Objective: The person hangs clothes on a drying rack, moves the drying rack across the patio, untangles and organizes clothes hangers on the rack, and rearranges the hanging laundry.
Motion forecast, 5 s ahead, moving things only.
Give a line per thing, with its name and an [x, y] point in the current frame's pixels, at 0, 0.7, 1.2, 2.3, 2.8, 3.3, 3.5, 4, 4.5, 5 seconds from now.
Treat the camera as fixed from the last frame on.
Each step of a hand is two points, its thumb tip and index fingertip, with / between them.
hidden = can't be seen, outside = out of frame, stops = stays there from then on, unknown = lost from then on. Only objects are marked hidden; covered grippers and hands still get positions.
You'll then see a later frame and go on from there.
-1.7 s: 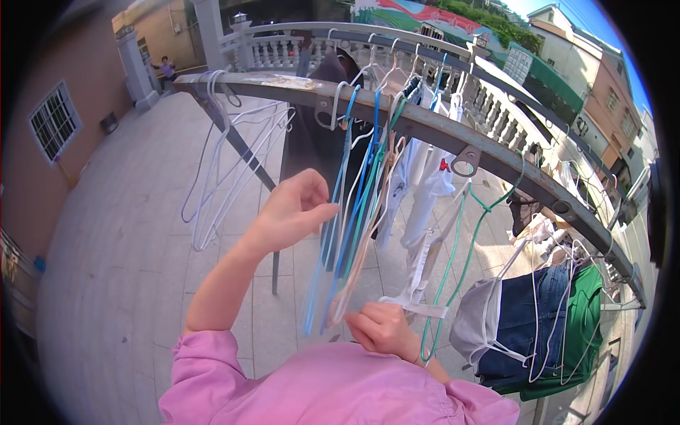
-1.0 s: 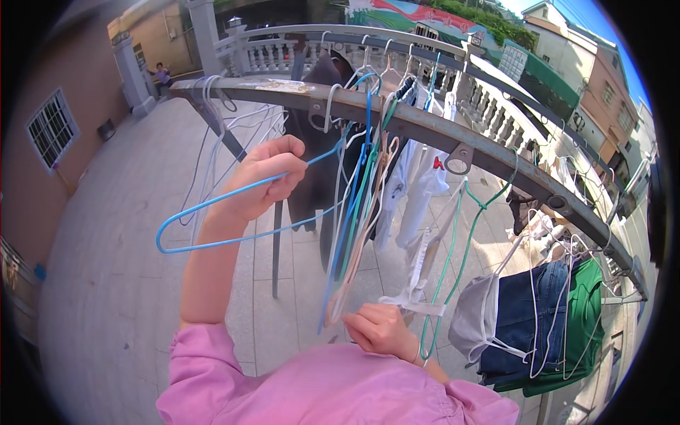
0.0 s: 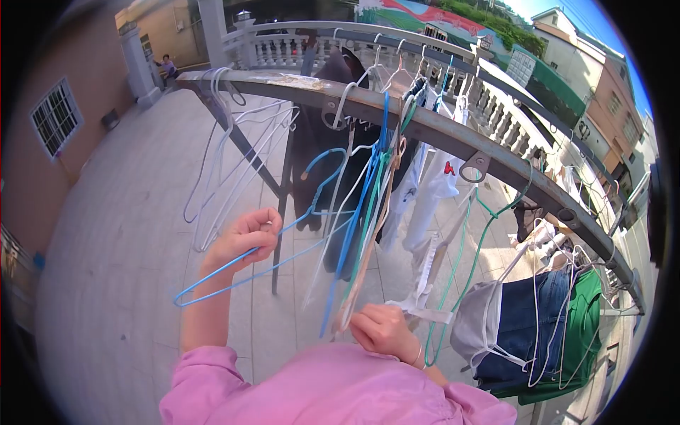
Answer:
light blue wire hanger: [282, 242] [255, 184] [247, 194] [236, 174] stops
bunch of multicolored wire hangers: [363, 218] [363, 218] [363, 218] [366, 214] [326, 207] [257, 181] stops
left hand: [275, 238]/[273, 233] [259, 146]/[263, 139] [234, 167]/[238, 156] [371, 214]/[372, 194] [346, 202]/[359, 176] [261, 167]/[274, 147] [257, 159]/[271, 141] [220, 209]/[234, 192] [220, 287]/[199, 260] [219, 307]/[205, 291]
right hand: [356, 326]/[353, 321] [350, 325]/[346, 321] [354, 323]/[353, 320] [362, 282]/[368, 249] [357, 282]/[362, 256] [346, 290]/[348, 269] [351, 299]/[351, 279] [390, 421]/[383, 411] [547, 315]/[534, 311] [469, 146]/[476, 150]

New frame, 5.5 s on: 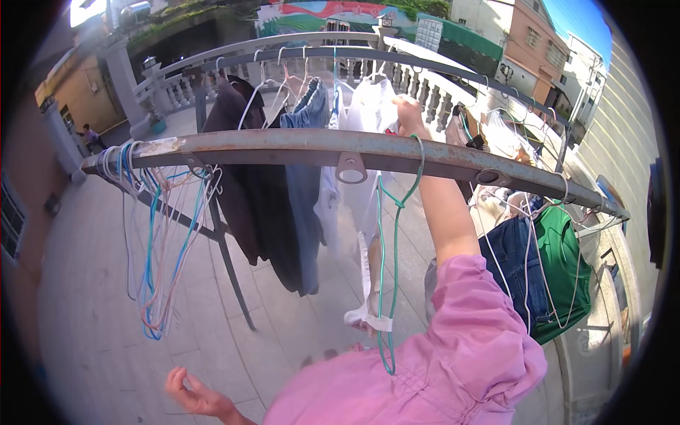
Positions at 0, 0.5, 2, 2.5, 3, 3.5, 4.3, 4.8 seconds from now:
white shirt with red logo on a hanger: [369, 175] [398, 203] [431, 368] [423, 406] [393, 419] outside [257, 412] [268, 320]
left hand: [188, 379]/[183, 372] [223, 348]/[223, 343] [380, 395]/[390, 399] [384, 391]/[395, 378] outside outside outside [230, 300]/[246, 296]
right hand: [392, 97]/[389, 100] [416, 149]/[415, 144] outside outside [469, 396]/[470, 394] [540, 308]/[544, 294] [506, 384]/[517, 376] [427, 314]/[426, 290]

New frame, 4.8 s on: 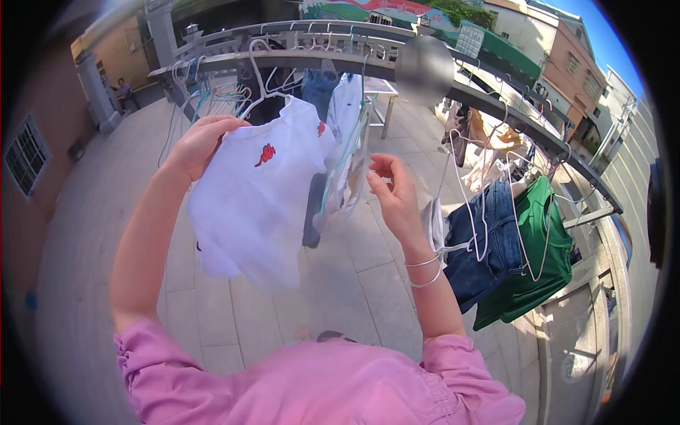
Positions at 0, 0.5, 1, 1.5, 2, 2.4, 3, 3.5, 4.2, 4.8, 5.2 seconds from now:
white shirt with red logo on a hanger: [258, 193] [273, 190] [282, 171] stops
white printed garment on blue hanger: [344, 108] [344, 108] [344, 108] [344, 119] [366, 109] [388, 113] [409, 117] [402, 63] stops
blue jeans on a hanger: [318, 149] [318, 149] [318, 149] [318, 149] [318, 149] [318, 149] [318, 149] [337, 81] [358, 80] [366, 99] [369, 85]
left hand: [240, 122]/[250, 127] [242, 141]/[252, 135] [241, 153]/[249, 129] [202, 242]/[197, 234] [194, 281]/[192, 278] [201, 257]/[201, 255] [206, 263]/[207, 261] [219, 278]/[214, 278] [227, 285]/[223, 284] [232, 282]/[231, 280] [231, 291]/[230, 289]
right hand: [372, 173]/[374, 158] [337, 145]/[343, 136] [401, 99]/[399, 98] [338, 75]/[343, 78] [371, 72]/[365, 68] [399, 76]/[394, 72] [420, 88]/[425, 85] [319, 66]/[318, 59] [351, 60]/[353, 59] [357, 56]/[360, 57] [371, 55]/[373, 57]

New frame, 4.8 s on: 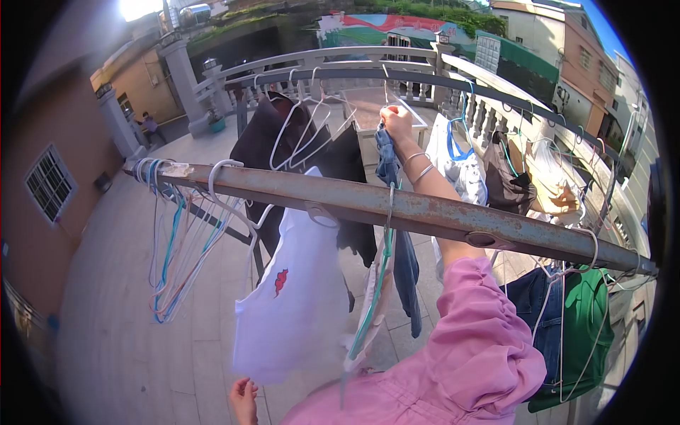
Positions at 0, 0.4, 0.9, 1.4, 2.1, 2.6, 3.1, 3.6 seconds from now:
blue jeans on a hanger: [395, 207] [402, 192] [398, 187] [396, 187] [409, 188] [393, 179] stops
black garment on pale pink hanger: [345, 175] [345, 175] [345, 175] [345, 175] [345, 175] [340, 175] [335, 185] [370, 198]
left hand: [248, 384]/[247, 381] [248, 391]/[247, 388] [254, 388]/[253, 385] [257, 392]/[254, 389] [265, 373]/[260, 366] [270, 382]/[267, 379] [273, 398]/[270, 396] [275, 389]/[273, 387]
right hand: [380, 111]/[383, 110] [398, 109]/[401, 112] [390, 111]/[391, 114] [390, 106]/[392, 113] [409, 116]/[411, 115] [352, 128]/[349, 118] [305, 121]/[303, 121] [362, 109]/[361, 105]

